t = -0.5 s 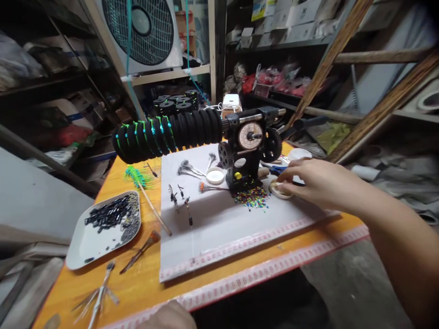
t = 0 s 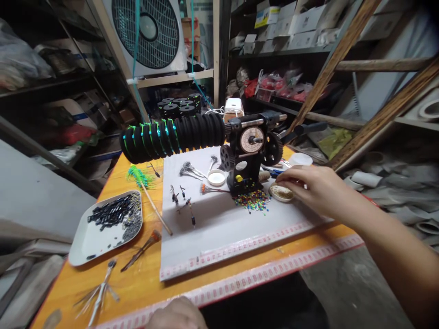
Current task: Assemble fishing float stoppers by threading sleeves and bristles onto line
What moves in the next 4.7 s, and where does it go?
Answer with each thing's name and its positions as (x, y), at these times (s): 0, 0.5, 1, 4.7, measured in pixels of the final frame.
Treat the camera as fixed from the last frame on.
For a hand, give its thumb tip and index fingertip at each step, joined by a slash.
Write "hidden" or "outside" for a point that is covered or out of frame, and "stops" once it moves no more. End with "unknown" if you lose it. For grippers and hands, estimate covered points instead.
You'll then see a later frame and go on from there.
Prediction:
fishing line rig with black sleeve and stoppers: hidden (193, 224) (189, 233) (199, 251)
tiny brass pin: hidden (248, 260) (218, 307) hidden
right hand: (274, 182)/(277, 181) (246, 260)/(251, 245) (213, 310)/(218, 305) unknown

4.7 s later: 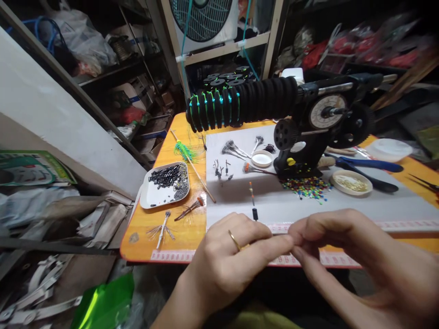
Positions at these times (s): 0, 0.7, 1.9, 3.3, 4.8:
fishing line rig with black sleeve and stoppers: (255, 214) (238, 210) (246, 211) (245, 209) (241, 210)
left hand: (277, 246)/(295, 240) (261, 237)/(262, 245) (272, 235)/(275, 245) (258, 239)/(254, 237) (264, 240)/(267, 246)

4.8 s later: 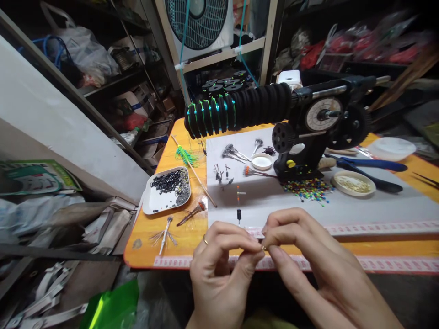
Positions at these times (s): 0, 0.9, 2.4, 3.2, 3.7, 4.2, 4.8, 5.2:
fishing line rig with black sleeve and stoppers: (239, 215) (244, 213) (253, 198) (244, 196) (241, 201) (232, 201) (237, 201) (238, 200)
left hand: (262, 245)/(265, 252) (268, 246)/(273, 247) (255, 241)/(252, 228) (229, 233)/(235, 234) (216, 234)/(220, 236) stops
right hand: (275, 248)/(266, 255) (281, 248)/(264, 248) (264, 236)/(262, 242) (252, 233)/(248, 237) (236, 235)/(233, 238) (236, 235)/(233, 238) (242, 239)/(236, 237) (245, 238)/(238, 236)

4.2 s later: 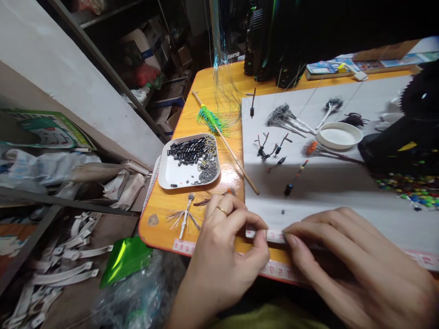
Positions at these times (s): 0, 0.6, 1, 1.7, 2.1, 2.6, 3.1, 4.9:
fishing line rig with black sleeve and stoppers: (288, 190) (299, 191) (300, 190) (309, 192) (311, 192) (310, 193) (309, 188) (409, 255)
left hand: (256, 231)/(265, 237) (255, 231)/(266, 237) (254, 231)/(267, 237) (254, 232)/(265, 238) (253, 233)/(263, 238) (252, 233)/(262, 237) (259, 237)/(272, 244) outside
right hand: (292, 239)/(286, 242) (299, 246)/(290, 241) (303, 245)/(295, 241) (313, 252)/(305, 245) (308, 255)/(302, 245) (312, 253)/(306, 245) (312, 265)/(309, 254) unknown

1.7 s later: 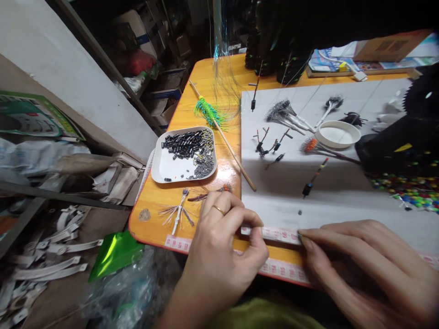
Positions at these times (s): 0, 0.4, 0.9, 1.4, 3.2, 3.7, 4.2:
fishing line rig with black sleeve and stoppers: (307, 190) (308, 190) (308, 191) (308, 185) (411, 256) (356, 227) (345, 229)
left hand: (249, 229)/(260, 235) (248, 230)/(258, 235) (248, 230)/(258, 234) (255, 234)/(268, 242) unknown
right hand: (307, 249)/(300, 243) (302, 252)/(296, 243) (306, 250)/(301, 243) (306, 263)/(304, 252) unknown

